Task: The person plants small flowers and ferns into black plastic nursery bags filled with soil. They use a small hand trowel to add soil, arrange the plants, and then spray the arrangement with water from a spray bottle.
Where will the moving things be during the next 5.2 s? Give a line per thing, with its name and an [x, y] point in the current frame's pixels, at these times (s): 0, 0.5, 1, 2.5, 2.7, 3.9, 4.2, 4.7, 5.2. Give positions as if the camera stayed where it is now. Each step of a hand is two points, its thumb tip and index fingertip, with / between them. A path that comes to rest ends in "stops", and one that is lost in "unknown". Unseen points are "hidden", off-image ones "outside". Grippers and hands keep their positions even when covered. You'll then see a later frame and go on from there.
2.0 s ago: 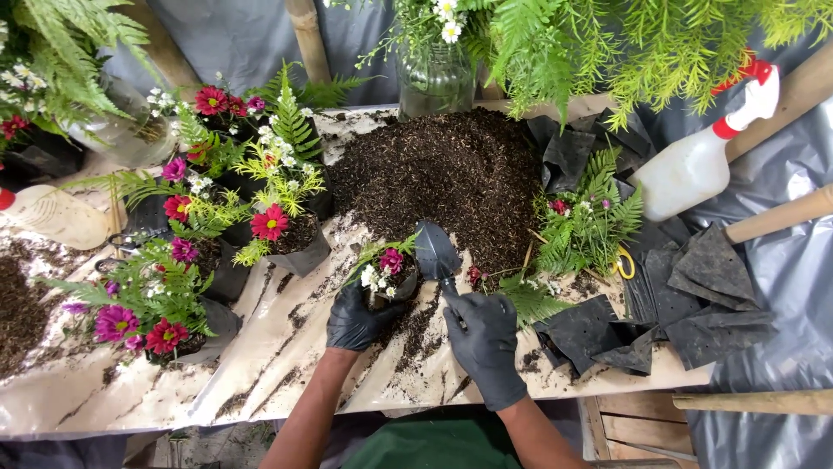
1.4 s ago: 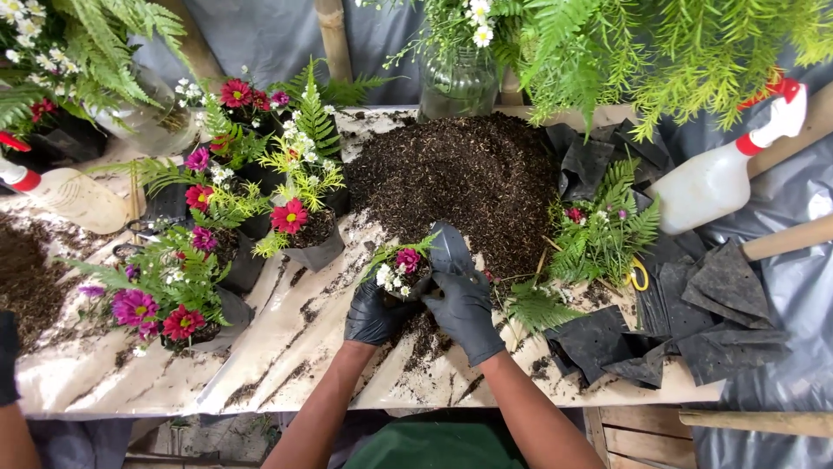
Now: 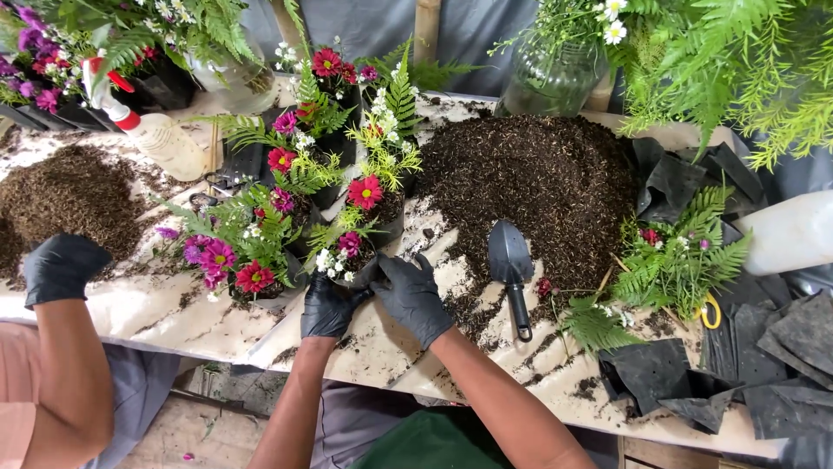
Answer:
black hand trowel: [512, 270] [512, 270] [512, 270] [512, 270] [512, 270] [512, 270] [511, 268] [509, 264] [531, 262]
left hand: [391, 293]/[363, 269] [354, 277]/[352, 265] [374, 293]/[349, 281] [385, 285]/[358, 268] [390, 279]/[354, 257] [369, 291]/[317, 271] [382, 316]/[359, 289] [455, 261]/[438, 225] [479, 250]/[475, 222]
right hand: [367, 284]/[370, 263] [369, 285]/[371, 258] [363, 288]/[368, 265] [367, 294]/[368, 266] [372, 289]/[373, 264] [424, 244]/[420, 234] [496, 224]/[489, 211] [515, 306]/[530, 274] [552, 305]/[556, 291]

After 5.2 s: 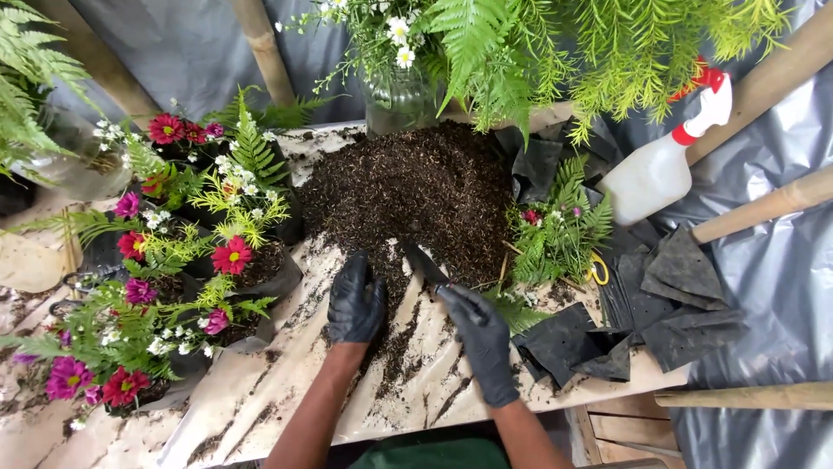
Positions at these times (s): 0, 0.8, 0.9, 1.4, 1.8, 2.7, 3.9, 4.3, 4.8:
black hand trowel: [428, 271] [404, 294] [404, 294] [404, 294] [404, 294] [414, 308] [442, 328] [442, 319] [438, 337]
fern sprig with tiny white flowers: [517, 313] [517, 313] [489, 312] [532, 281] [591, 243] stops
left hand: [377, 273]/[363, 248] [471, 287]/[462, 288] [473, 287]/[463, 287] [474, 272]/[470, 269] [469, 295]/[467, 276] [404, 262]/[409, 238] [347, 287]/[345, 266] [362, 305]/[357, 282] [341, 283]/[341, 266]
right hand: [450, 310]/[453, 294] [466, 335]/[504, 291] [473, 330]/[494, 289] [531, 295]/[533, 283] [542, 284]/[543, 252] [499, 316]/[516, 292] [471, 355]/[474, 342] [480, 346]/[480, 319] [452, 352]/[454, 330]

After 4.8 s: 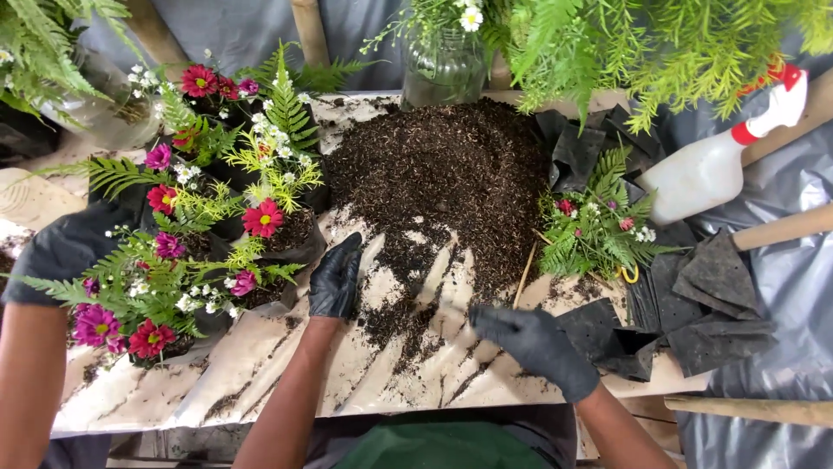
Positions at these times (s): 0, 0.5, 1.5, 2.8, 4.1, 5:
black hand trowel: [458, 322] [452, 233] [450, 309] [455, 268] stops
white spray bottle with red trigger: [704, 172] [704, 172] [704, 172] [697, 173] [551, 420] [558, 430]
left hand: [364, 258]/[365, 242] [349, 253]/[359, 237] [340, 254]/[352, 234] [361, 257]/[358, 239] outside/[538, 446] outside
right hand: [475, 338]/[476, 316] [466, 259]/[471, 248] [480, 308]/[478, 303] [748, 117]/[750, 145] [566, 355]/[561, 301] [565, 352]/[561, 326]

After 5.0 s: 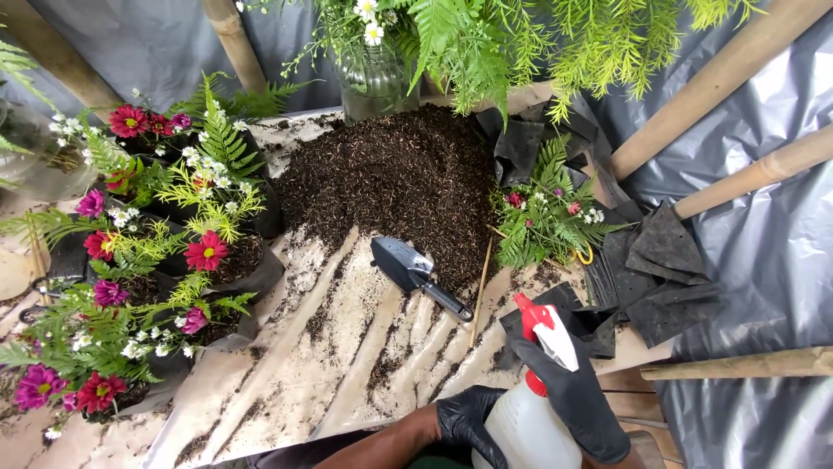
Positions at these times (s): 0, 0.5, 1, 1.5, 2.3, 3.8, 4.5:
white spray bottle with red trigger: [534, 419] [536, 420] [547, 425] [528, 422] [538, 426] [665, 333] [647, 163]
left hand: outside/[551, 465] outside/[542, 425] [349, 254]/[319, 217] [329, 257]/[312, 226] [327, 254]/[313, 225] [330, 256]/[313, 227] [336, 256]/[317, 228]
right hand: [519, 342]/[514, 317] [524, 351]/[516, 343] [519, 350]/[512, 316] [496, 363]/[492, 368] [516, 357]/[514, 339] [733, 302]/[738, 261] [675, 84]/[683, 76]

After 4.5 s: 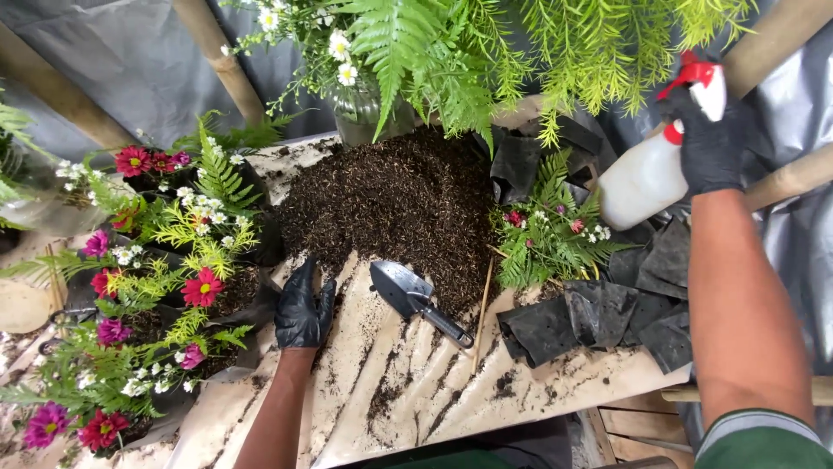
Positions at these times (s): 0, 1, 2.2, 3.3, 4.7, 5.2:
black hand trowel: [413, 297] [409, 296] [464, 324] [411, 221] [419, 250] [427, 240]
right hand: [675, 90]/[683, 81] [427, 341]/[442, 309] [480, 364]/[490, 337] [429, 248]/[433, 230] [432, 273]/[433, 253] [450, 285]/[452, 258]

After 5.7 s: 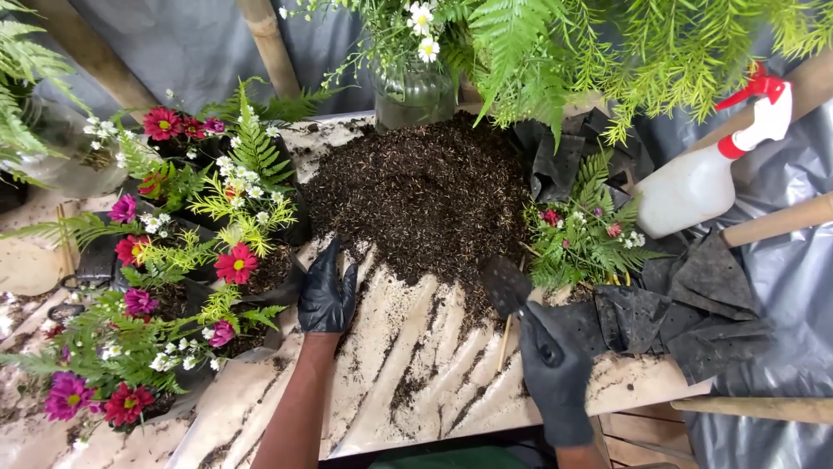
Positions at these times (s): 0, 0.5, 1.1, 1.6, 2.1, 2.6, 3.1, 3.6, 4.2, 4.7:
black hand trowel: [513, 296] [462, 236] [434, 227] [410, 242] [467, 288] [436, 241] [472, 206] [465, 215] [464, 232] [460, 325]
right hand: [521, 329]/[532, 306] [482, 248]/[478, 234] [445, 276]/[450, 248] [425, 293]/[425, 258] [488, 304]/[483, 295] [457, 246]/[453, 235] [484, 253]/[483, 226] [481, 259]/[479, 234] [470, 270]/[474, 239] [498, 331]/[483, 325]

